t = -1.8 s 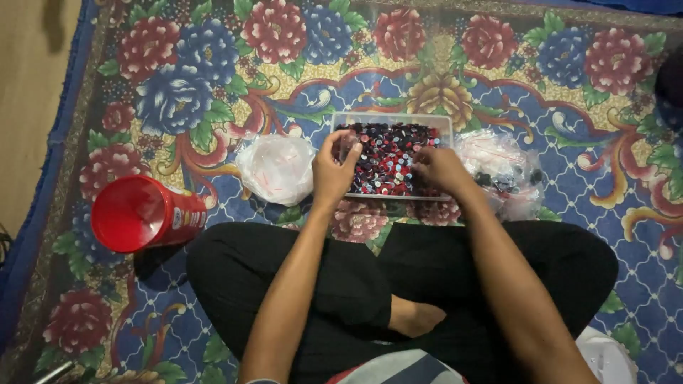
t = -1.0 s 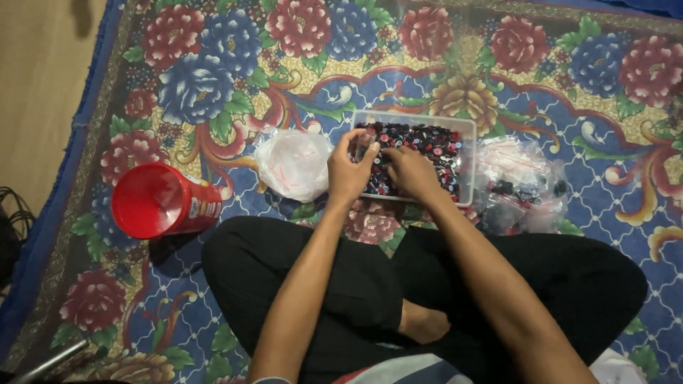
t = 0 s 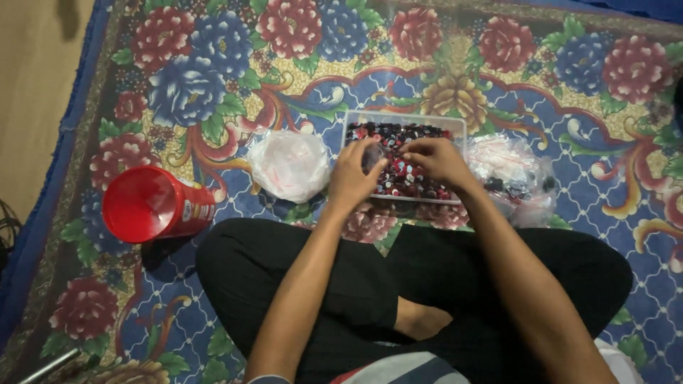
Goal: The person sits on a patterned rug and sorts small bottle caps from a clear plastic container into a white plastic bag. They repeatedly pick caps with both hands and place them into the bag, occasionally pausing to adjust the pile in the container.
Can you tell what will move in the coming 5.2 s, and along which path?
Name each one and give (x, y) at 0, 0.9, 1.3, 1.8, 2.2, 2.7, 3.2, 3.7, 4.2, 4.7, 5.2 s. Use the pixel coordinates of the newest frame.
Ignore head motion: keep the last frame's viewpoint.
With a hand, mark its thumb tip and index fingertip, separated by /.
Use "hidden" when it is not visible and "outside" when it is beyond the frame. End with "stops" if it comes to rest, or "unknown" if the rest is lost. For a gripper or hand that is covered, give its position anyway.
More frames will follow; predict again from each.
small clear zip bag of black buttons: (372, 159) (379, 160) (375, 158) (379, 159) (385, 166) (397, 170) (411, 182) (415, 191) (410, 194) (471, 172) (535, 182)
left hand: (386, 164)/(378, 142) (391, 168)/(383, 150) (387, 164)/(379, 147) (391, 166)/(382, 147) (392, 175)/(388, 154) (399, 182)/(398, 158) (416, 177)/(414, 164) (412, 176)/(412, 170) (403, 175)/(404, 169) (385, 169)/(386, 160) (280, 166)/(281, 171)
right hand: (402, 159)/(400, 152) (426, 146)/(425, 143) (433, 155)/(431, 149) (416, 155)/(415, 148) (422, 153)/(421, 148) (406, 165)/(402, 160) (420, 175)/(418, 165) (413, 178)/(413, 171) (412, 181)/(412, 176) (451, 172)/(452, 168) (529, 173)/(522, 173)

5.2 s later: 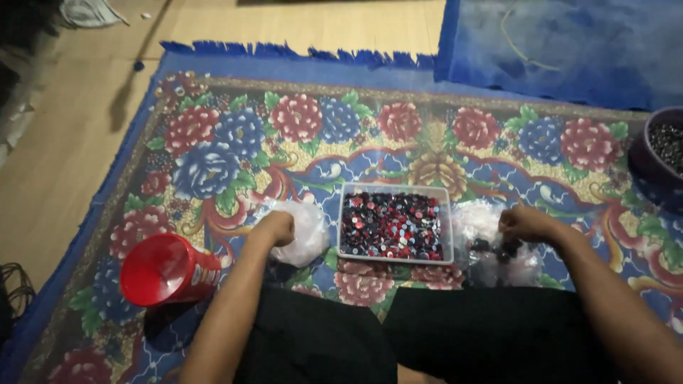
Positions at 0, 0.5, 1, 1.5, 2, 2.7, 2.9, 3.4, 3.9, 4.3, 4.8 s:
small clear zip bag with red seal: hidden hidden (300, 202) (385, 216) (385, 225) (388, 236) (388, 236) (387, 233) (384, 240) (382, 228) (382, 232)
left hand: (283, 234)/(285, 238) (290, 231)/(293, 226) (307, 198)/(301, 201) (378, 211)/(377, 204) (383, 238)/(377, 203) (393, 255)/(393, 215) (394, 253)/(392, 216) (393, 247)/(389, 210) (386, 232)/(385, 227) (377, 224)/(379, 218) (378, 227)/(379, 223)
right hand: (508, 235)/(502, 235) (503, 229)/(494, 222) (474, 204)/(470, 195) (398, 218)/(389, 202) (396, 231)/(397, 229) (394, 239)/(395, 236) (388, 238)/(392, 236) (391, 232)/(389, 229) (384, 241)/(388, 238) (382, 237)/(381, 232) (387, 237)/(387, 236)

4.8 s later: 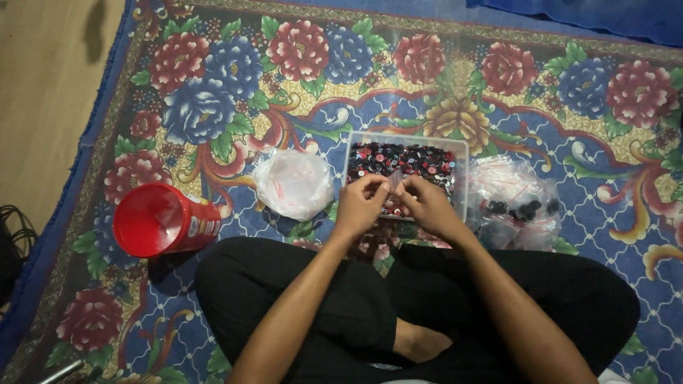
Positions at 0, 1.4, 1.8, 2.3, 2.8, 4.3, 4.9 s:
left hand: (389, 185)/(390, 180) (397, 207)/(400, 169) (396, 210)/(402, 169) (398, 206)/(397, 166) (398, 210)/(408, 179) (401, 207)/(397, 179) (400, 213)/(398, 184)
right hand: (398, 195)/(398, 194) (405, 200)/(390, 192) (393, 202)/(387, 190) (402, 196)/(389, 183) (404, 203)/(388, 201) (435, 196)/(429, 192) (424, 196)/(428, 187)

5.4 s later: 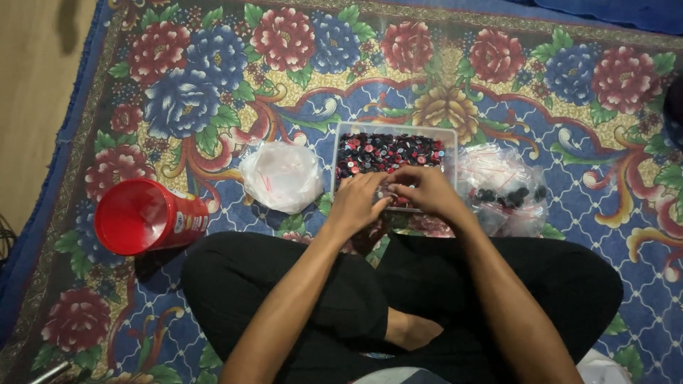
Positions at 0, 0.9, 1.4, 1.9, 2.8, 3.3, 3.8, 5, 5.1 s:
right hand: (391, 193)/(387, 182) (421, 198)/(421, 191) (409, 184)/(411, 181) (397, 188)/(394, 179) (414, 187)/(414, 185) (403, 178)/(404, 172) (399, 182)/(398, 173) (417, 182)/(417, 183) (411, 181)/(409, 181)

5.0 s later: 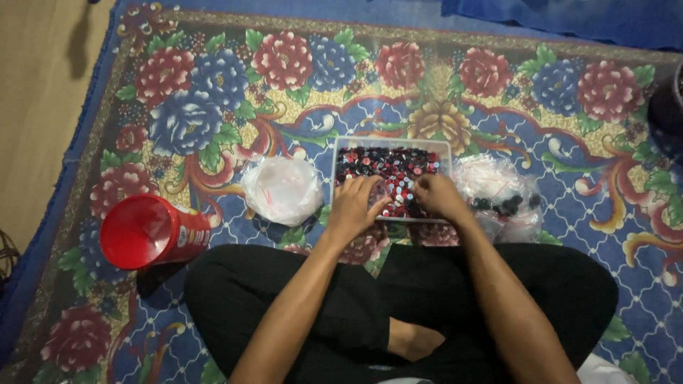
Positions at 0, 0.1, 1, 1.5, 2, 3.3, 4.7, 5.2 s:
left hand: (386, 203)/(381, 179) (387, 204)/(381, 180) (392, 213)/(386, 186) (390, 208)/(386, 184) (388, 216)/(391, 188) (387, 203)/(382, 180) stops
right hand: (413, 192)/(413, 192) (407, 190)/(405, 191) (412, 195)/(415, 194) (414, 203)/(415, 198) (392, 201)/(393, 195) (406, 198)/(405, 198) (417, 198)/(417, 194) (418, 195)/(421, 195)

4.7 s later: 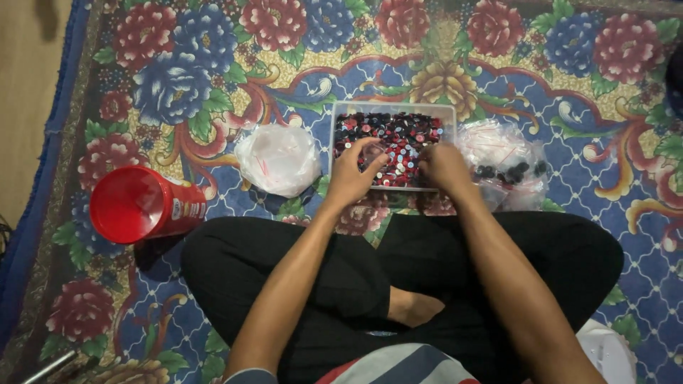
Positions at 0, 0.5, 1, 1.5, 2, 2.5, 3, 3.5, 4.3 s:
small clear zip bag with red seal: (372, 156) (373, 158) (382, 168) (376, 160) (375, 158) (380, 164) stops
left hand: (386, 160)/(379, 143) (388, 164)/(379, 144) (387, 179)/(384, 152) (389, 169)/(383, 146) (390, 166)/(380, 146) (387, 177)/(381, 150) (388, 174)/(384, 152) (391, 176)/(386, 152) (383, 177)/(382, 152)
right hand: (419, 165)/(418, 161) (420, 162)/(423, 162) (390, 164)/(386, 161) (408, 145)/(410, 141) (416, 167)/(413, 166) (396, 162)/(397, 155) (403, 152)/(405, 145) (412, 168)/(416, 162) (387, 165)/(386, 157)

